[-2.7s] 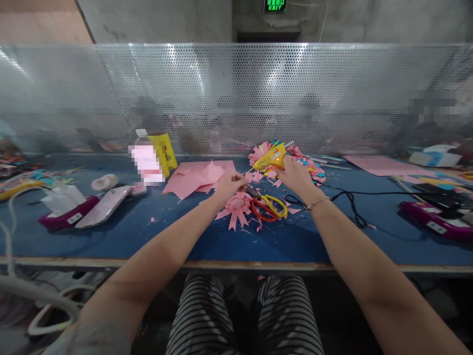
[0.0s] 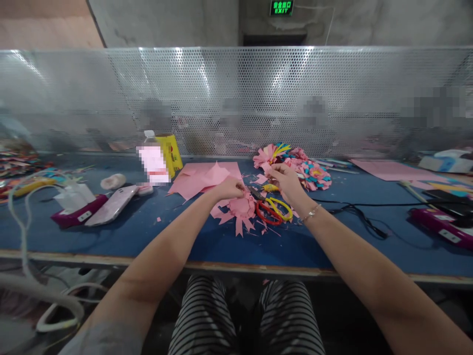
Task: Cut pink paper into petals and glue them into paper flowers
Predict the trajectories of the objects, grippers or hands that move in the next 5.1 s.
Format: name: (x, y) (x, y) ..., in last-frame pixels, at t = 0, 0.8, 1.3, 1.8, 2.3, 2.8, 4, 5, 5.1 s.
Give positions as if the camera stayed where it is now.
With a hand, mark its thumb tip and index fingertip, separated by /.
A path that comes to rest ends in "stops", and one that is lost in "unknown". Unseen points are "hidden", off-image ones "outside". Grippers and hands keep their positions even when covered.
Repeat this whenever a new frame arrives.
pink paper flower: (239, 209) (242, 204) (249, 204) (250, 201) (249, 200) (250, 199) (250, 168) (247, 170) (245, 177)
small pink paper petal: (266, 168) (266, 169) (264, 177) (260, 180) (258, 182) hidden hidden hidden hidden
left hand: (241, 196)/(246, 196) (244, 192)/(248, 185) (254, 196)/(254, 187) (257, 195)/(254, 186) (255, 191)/(253, 186) (254, 191)/(254, 186) (252, 182)/(250, 186) (243, 168)/(236, 169) (240, 164)/(232, 167)
right hand: (268, 169)/(272, 172) (268, 172)/(274, 172) (269, 177)/(270, 171) (264, 184)/(264, 181) (261, 187)/(259, 185) (262, 187)/(258, 183) (269, 184)/(259, 184) (291, 170)/(285, 170) (287, 183)/(286, 183)

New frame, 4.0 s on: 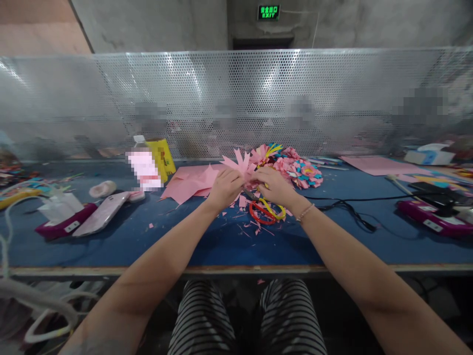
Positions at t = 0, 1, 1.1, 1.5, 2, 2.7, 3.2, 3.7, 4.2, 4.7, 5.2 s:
yellow hot glue gun: (263, 188) (263, 188) (263, 188) (271, 185) (269, 163) (267, 161) (261, 165) (259, 166) (269, 159) (270, 157) (263, 161)
pink paper flower: (241, 170) (238, 172) (236, 179) (231, 200) (223, 194) stops
left hand: (244, 184)/(243, 187) (234, 170)/(228, 171) (231, 166)/(224, 170) (230, 185)/(225, 185) (240, 179)/(241, 179) (260, 167)/(258, 169) (254, 167)/(253, 170) (252, 167)/(248, 172) (248, 169)/(245, 173) (259, 173)/(259, 173) (253, 170)/(252, 169)
right hand: (261, 184)/(251, 185) (282, 170)/(277, 170) (279, 183)/(278, 183) (282, 191)/(277, 189) (275, 174)/(272, 167) (270, 175)/(266, 168) (264, 178)/(264, 173) (264, 180)/(263, 171) (269, 167)/(267, 165) (273, 164)/(272, 163) (267, 169)/(267, 167)

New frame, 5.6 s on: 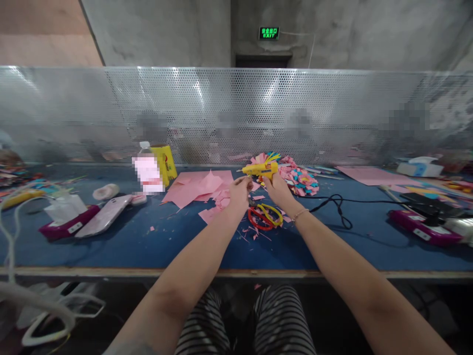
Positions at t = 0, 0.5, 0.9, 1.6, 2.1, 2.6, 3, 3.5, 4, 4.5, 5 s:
yellow hot glue gun: (261, 170) (268, 164) (272, 181) (269, 188) (268, 190) (266, 190) (265, 189) (265, 187) (273, 186) (274, 186) (275, 190)
left hand: (251, 179)/(250, 179) (252, 182)/(252, 182) (252, 189)/(256, 186) (260, 182)/(257, 180) (258, 182)/(256, 181) (256, 183)/(254, 183) (254, 182)/(253, 183) (251, 182)/(251, 180) (245, 181)/(247, 180) (258, 179)/(259, 176) (264, 181)/(264, 179)
right hand: (265, 177)/(265, 176) (271, 169)/(270, 174) (273, 178)/(268, 183) (266, 187)/(265, 193) (262, 188)/(260, 193) (261, 186)/(260, 193) (263, 186)/(260, 192) (265, 187)/(263, 191) (274, 186)/(272, 191) (276, 188)/(274, 194) (273, 188)/(274, 198)

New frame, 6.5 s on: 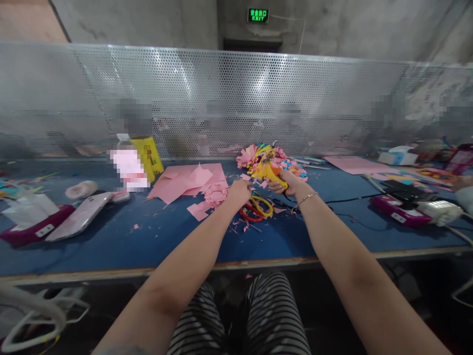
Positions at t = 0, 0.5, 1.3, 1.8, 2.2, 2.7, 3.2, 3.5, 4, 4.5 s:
yellow hot glue gun: (267, 173) (266, 179) (260, 179) stops
left hand: (247, 188)/(254, 187) (255, 176)/(253, 175) (248, 172)/(248, 173) (246, 174)/(247, 172) (238, 168)/(240, 169) (246, 171)/(249, 170) (247, 170)/(247, 172) (244, 170)/(246, 172) (239, 168)/(242, 170) (246, 170)/(248, 171)
right hand: (267, 172)/(269, 178) (262, 175)/(262, 182) (255, 178)/(255, 182) (254, 177)/(254, 182) (255, 180)/(256, 185) (257, 175)/(254, 182) (254, 171)/(255, 182) (255, 171)/(254, 182) (259, 176)/(257, 180) (256, 175)/(255, 181)

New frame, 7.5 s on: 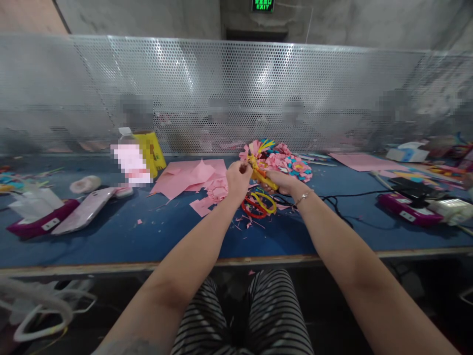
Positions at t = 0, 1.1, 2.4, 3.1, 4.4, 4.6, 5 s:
left hand: (247, 167)/(249, 167) (248, 166)/(249, 166) (247, 169)/(248, 167) (245, 170)/(251, 170) (248, 169)/(249, 168) (247, 170)/(248, 171) (248, 178)/(255, 179)

